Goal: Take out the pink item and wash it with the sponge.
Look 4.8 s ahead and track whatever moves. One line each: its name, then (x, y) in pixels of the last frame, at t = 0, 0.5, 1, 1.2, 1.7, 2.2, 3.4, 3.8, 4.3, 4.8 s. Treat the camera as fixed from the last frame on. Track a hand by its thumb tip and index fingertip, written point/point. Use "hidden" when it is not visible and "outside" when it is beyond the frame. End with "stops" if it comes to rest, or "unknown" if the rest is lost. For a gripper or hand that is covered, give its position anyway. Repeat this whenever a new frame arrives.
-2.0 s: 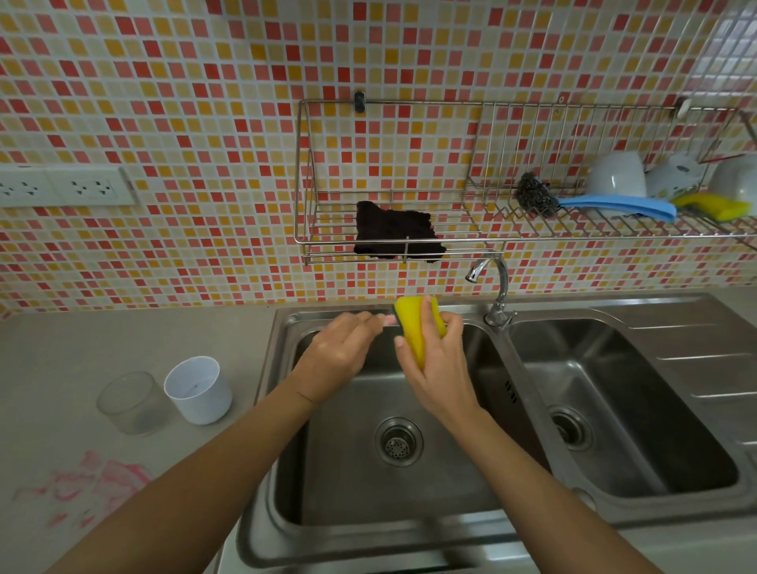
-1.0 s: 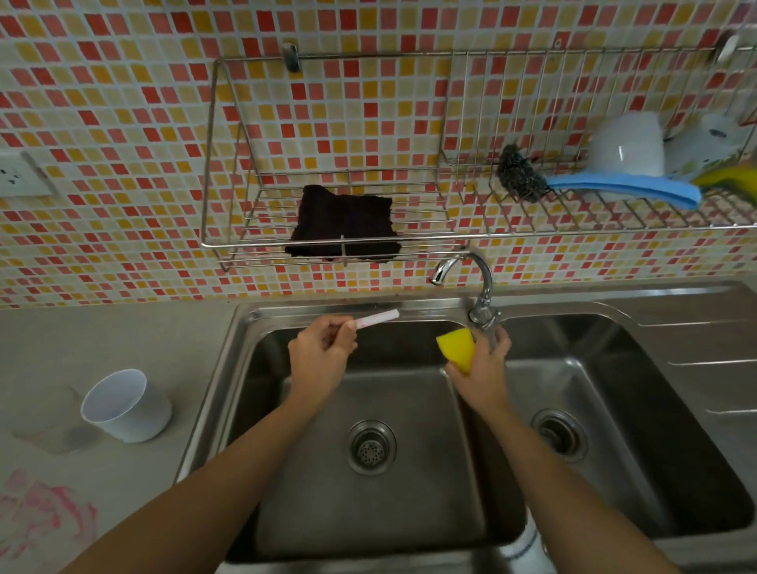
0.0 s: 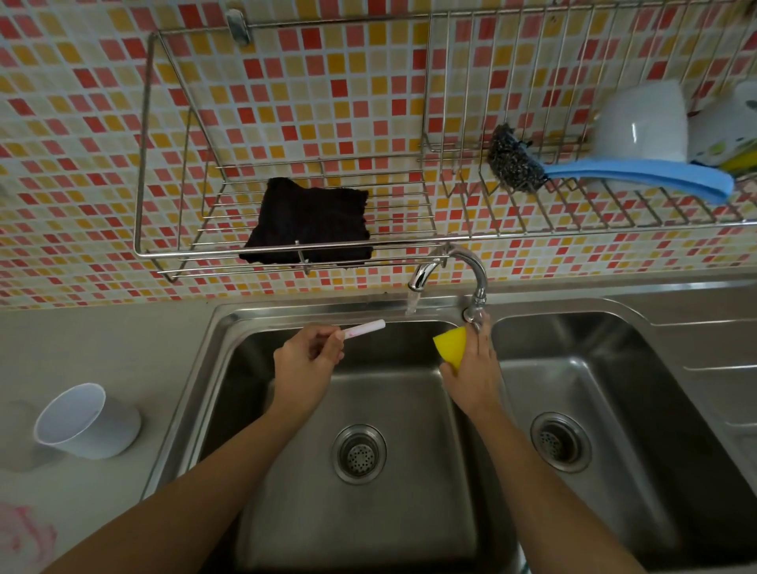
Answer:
pale pink stick: (360, 330) (406, 318) (409, 315) (407, 316) (407, 314) (400, 314) (403, 315) (402, 317) (401, 320) (407, 320)
yellow sponge: (451, 347) (435, 305) (434, 309) (428, 310) (429, 310) (430, 324) (430, 336) (421, 330) (423, 333) (430, 330)
left hand: (335, 333)/(339, 333) (395, 319)/(400, 320) (401, 314)/(405, 314) (400, 315)/(404, 315) (398, 314)/(404, 315) (394, 315)/(398, 306) (393, 305)/(393, 287) (403, 305)/(408, 315) (399, 306)/(400, 312) (405, 310)/(405, 316)
right hand: (443, 365)/(471, 319) (430, 314)/(446, 287) (427, 322)/(440, 295) (425, 320)/(439, 288) (422, 318)/(439, 287) (422, 321)/(437, 294) (428, 329)/(442, 309) (421, 332)/(441, 310) (414, 336)/(438, 311) (418, 332)/(446, 305)

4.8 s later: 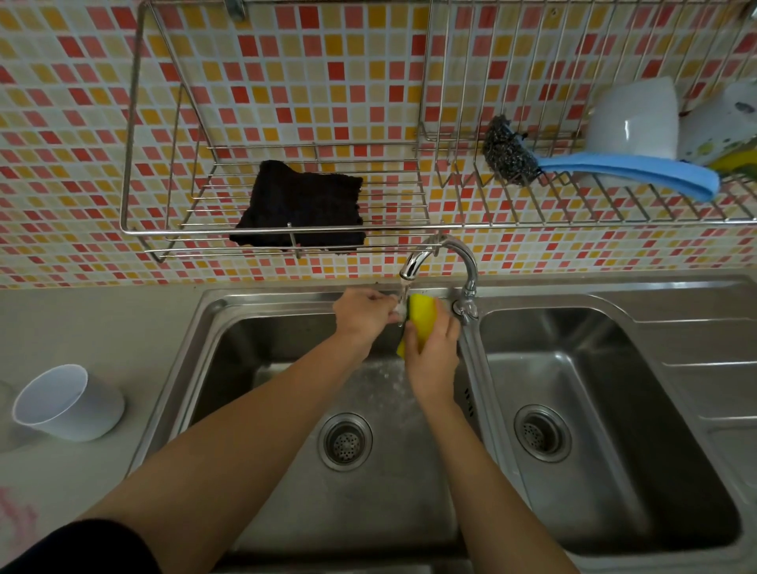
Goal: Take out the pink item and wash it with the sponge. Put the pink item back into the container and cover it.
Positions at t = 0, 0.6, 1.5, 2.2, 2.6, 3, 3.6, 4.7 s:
pale pink stick: (397, 309) (401, 319) (385, 340) (302, 403) (265, 410) (203, 406) (130, 394) (44, 395)
yellow sponge: (420, 320) (430, 326) (445, 345) (360, 376) (337, 404) (181, 274) (199, 202) (203, 205)
left hand: (395, 299)/(396, 305) (393, 307)/(395, 304) (389, 310)/(396, 302) (315, 361)/(319, 344) (269, 368)/(277, 351) (200, 368)/(210, 352) (125, 347)/(145, 329) (36, 366)/(51, 363)
right hand: (408, 320)/(436, 296) (416, 341)/(450, 303) (434, 353)/(443, 335) (369, 361)/(365, 379) (355, 366)/(354, 371) (196, 263)/(201, 198) (183, 196)/(223, 171) (12, 443)/(76, 377)

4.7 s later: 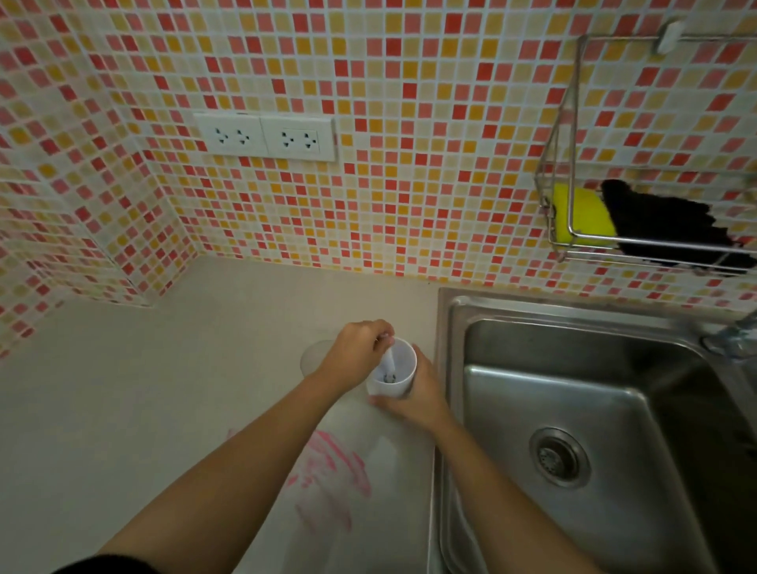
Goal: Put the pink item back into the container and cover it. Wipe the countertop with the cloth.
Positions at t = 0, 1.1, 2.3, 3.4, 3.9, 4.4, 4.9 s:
white container cover: (393, 369) (400, 364) (383, 354) (380, 366) (382, 372) stops
clear plastic container: (317, 357) (334, 369) (377, 385) (372, 396) hidden hidden hidden
left hand: (387, 335)/(388, 334) (340, 394)/(322, 343) (376, 411)/(368, 366) (373, 411)/(368, 367) (341, 392)/(346, 346) (598, 242)/(636, 181) (727, 246)/(719, 217)
right hand: (369, 397)/(394, 349) (376, 400)/(406, 354) (403, 368)/(359, 322) (368, 390)/(391, 339) (373, 394)/(415, 329) (706, 254)/(704, 207) outside

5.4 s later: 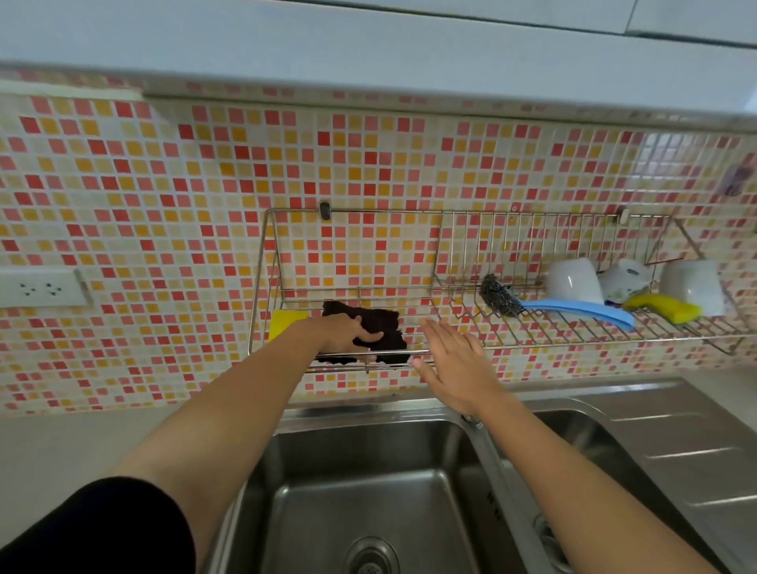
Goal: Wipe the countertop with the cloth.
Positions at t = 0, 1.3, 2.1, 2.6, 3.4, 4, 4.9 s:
black cloth: (369, 333) outside outside outside outside outside outside
left hand: (373, 346)/(382, 333) outside outside outside outside outside outside
right hand: (412, 354)/(422, 317) outside/(186, 536) outside/(188, 546) outside/(189, 549) outside/(190, 548) outside/(190, 549) (61, 573)/(152, 509)

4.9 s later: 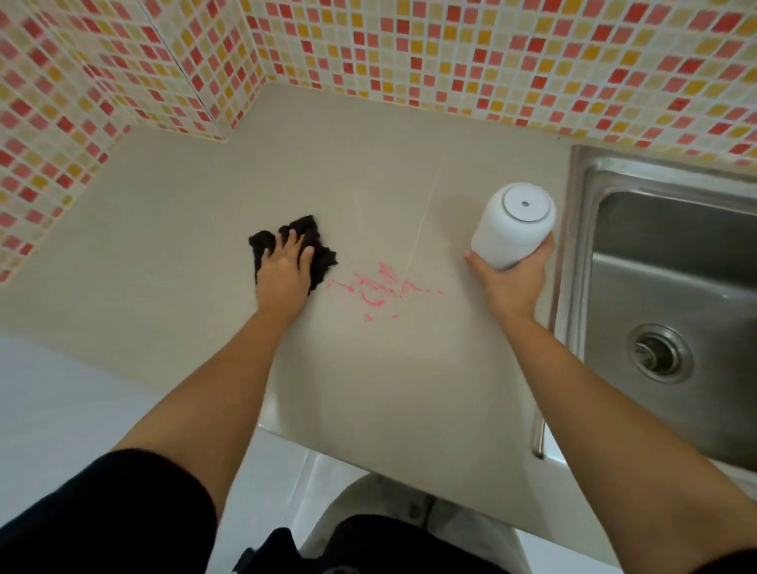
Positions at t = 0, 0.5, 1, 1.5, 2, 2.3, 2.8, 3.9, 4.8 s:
white container cover: (513, 225) (521, 142) (496, 122) (500, 118) (498, 131) (497, 121) (531, 100) (510, 156) (507, 161)
black cloth: (292, 251) (329, 273) (373, 270) (410, 281) (356, 238) (421, 366) (449, 300) (366, 249) (448, 272)
left hand: (306, 251)/(297, 237) (358, 258)/(340, 250) (423, 267)/(398, 238) (473, 301)/(457, 259) (405, 247)/(387, 215) (445, 403)/(451, 352) (479, 341)/(496, 297) (412, 279)/(417, 240) (478, 309)/(487, 270)
right hand: (466, 253)/(537, 225) (471, 186)/(535, 143) (456, 174)/(513, 120) (463, 170)/(517, 118) (460, 178)/(514, 131) (460, 168)/(514, 123) (486, 155)/(536, 103) (482, 201)/(523, 150) (545, 254)/(556, 227)

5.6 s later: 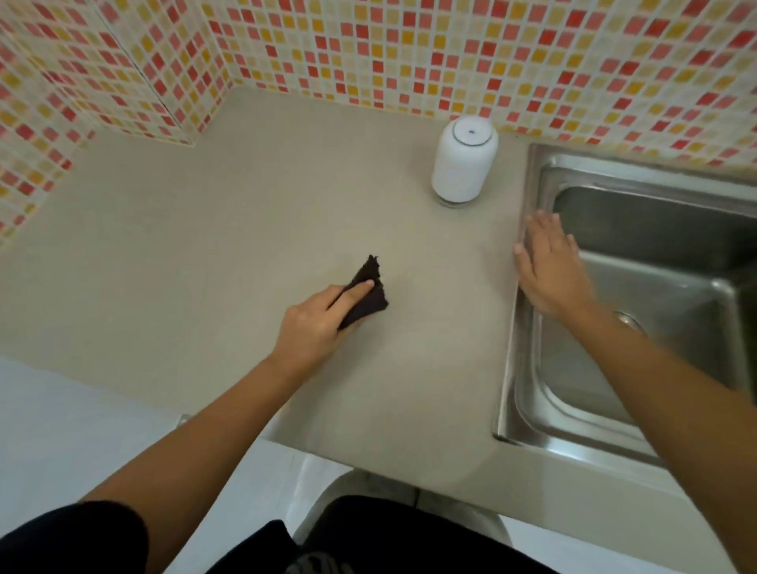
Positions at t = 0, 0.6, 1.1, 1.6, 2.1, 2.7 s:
black cloth: (362, 293) outside outside outside outside outside
left hand: (367, 306)/(367, 281) outside outside outside outside outside
right hand: (519, 247)/(531, 221) outside outside unknown

